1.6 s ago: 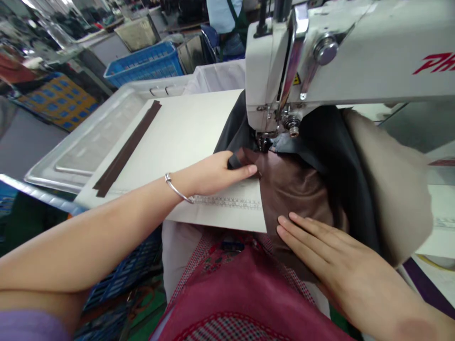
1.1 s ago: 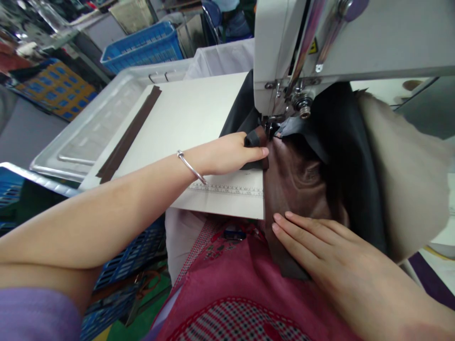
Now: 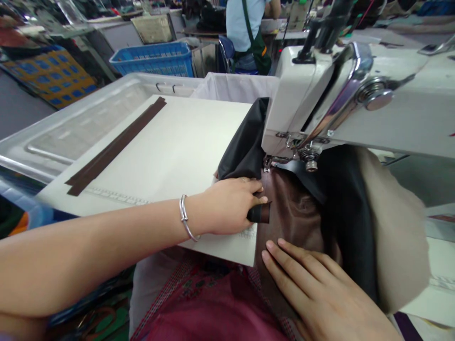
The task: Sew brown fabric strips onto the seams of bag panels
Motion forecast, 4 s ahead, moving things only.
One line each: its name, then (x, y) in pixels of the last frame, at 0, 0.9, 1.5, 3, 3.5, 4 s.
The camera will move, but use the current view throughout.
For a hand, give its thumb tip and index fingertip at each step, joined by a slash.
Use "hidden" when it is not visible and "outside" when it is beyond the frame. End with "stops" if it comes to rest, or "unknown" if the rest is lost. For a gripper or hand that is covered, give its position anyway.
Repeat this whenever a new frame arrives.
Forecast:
black, brown and tan bag panel assembly: (323, 208) (320, 200) (307, 199) (309, 204) (305, 192) (293, 177)
brown fabric seam strip: (263, 207) (264, 210) (260, 226) (259, 227) (258, 213) (260, 183)
left hand: (260, 217)/(267, 202) (256, 229)/(257, 229) (249, 268)/(257, 262) (267, 222)/(272, 201) (265, 219)/(269, 200) (263, 211)/(266, 200)
right hand: (287, 300)/(266, 261) (281, 270)/(265, 250) (283, 289)/(267, 271) (276, 288)/(259, 265) (270, 266)/(259, 244) (271, 234)/(262, 215)

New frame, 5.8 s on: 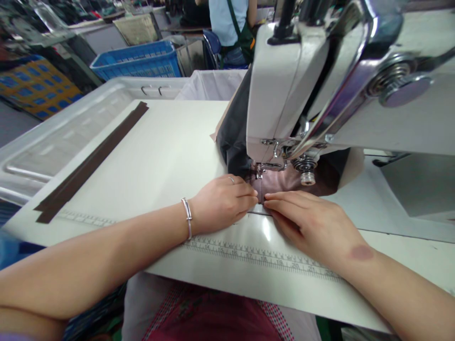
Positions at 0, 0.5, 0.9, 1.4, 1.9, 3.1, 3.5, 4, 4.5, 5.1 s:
black, brown and tan bag panel assembly: (284, 175) (246, 157) (236, 138) (238, 114) (232, 119) (164, 164) (189, 142) (168, 144) (165, 143) (165, 150)
left hand: (254, 206)/(260, 202) (251, 197)/(257, 193) (250, 186)/(256, 183) (244, 168)/(245, 168) (229, 169)/(251, 165) (249, 226)/(254, 185) (229, 202)/(254, 186) (230, 205)/(249, 185) stops
right hand: (278, 214)/(266, 206) (271, 210)/(263, 193) (268, 203)/(263, 181) (268, 201)/(264, 182) (277, 190)/(274, 180) (279, 196)/(266, 193) (372, 263)/(370, 270) outside outside outside

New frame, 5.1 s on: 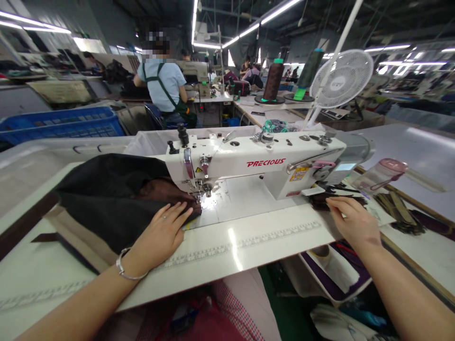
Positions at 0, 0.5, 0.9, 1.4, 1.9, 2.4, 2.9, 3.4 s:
black, brown and tan bag panel assembly: (121, 201) (121, 206) (121, 206) (115, 200) (130, 198) (131, 193) stops
short brown fabric strip: hidden (253, 239) (209, 242) (179, 204) (194, 206) stops
left hand: (181, 229)/(193, 211) (212, 260)/(222, 249) (186, 231)/(201, 230) (178, 210)/(184, 206) (190, 216)/(195, 211) (189, 213)/(197, 209) stops
right hand: (331, 207)/(326, 202) (279, 243)/(287, 236) (232, 255)/(241, 262) (204, 249)/(203, 250) (204, 220)/(200, 218) (203, 220)/(198, 217) (203, 219)/(198, 217) (206, 216)/(202, 210)

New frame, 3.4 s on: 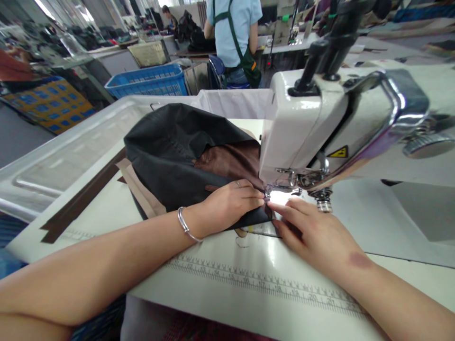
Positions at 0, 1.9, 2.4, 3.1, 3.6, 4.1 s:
black, brown and tan bag panel assembly: (193, 161) (164, 166) (178, 214) (202, 297) (204, 277) (193, 281)
left hand: (261, 209)/(267, 206) (121, 209)/(129, 203) unknown

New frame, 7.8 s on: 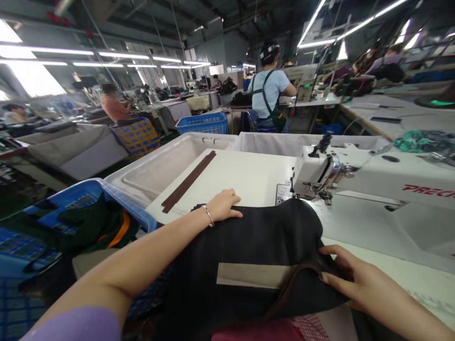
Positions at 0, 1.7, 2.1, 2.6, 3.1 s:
black, brown and tan bag panel assembly: (249, 260) (269, 275) (300, 281) (299, 274) (301, 268)
left hand: (243, 213)/(242, 203) (276, 240)/(282, 221) (313, 254)/(323, 237) (357, 262)/(347, 241) (321, 213)/(314, 221)

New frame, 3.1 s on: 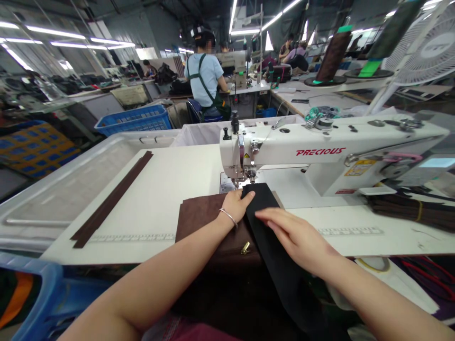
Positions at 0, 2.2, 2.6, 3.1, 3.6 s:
black, brown and tan bag panel assembly: (238, 251) hidden (262, 230) (287, 229) (291, 223)
brown fabric seam strip: hidden (147, 201) (204, 215) (229, 227) (237, 234)
left hand: (255, 192)/(253, 200) (160, 194)/(152, 201) (183, 236)/(205, 235) (229, 206)/(236, 198) (235, 216)/(243, 206)

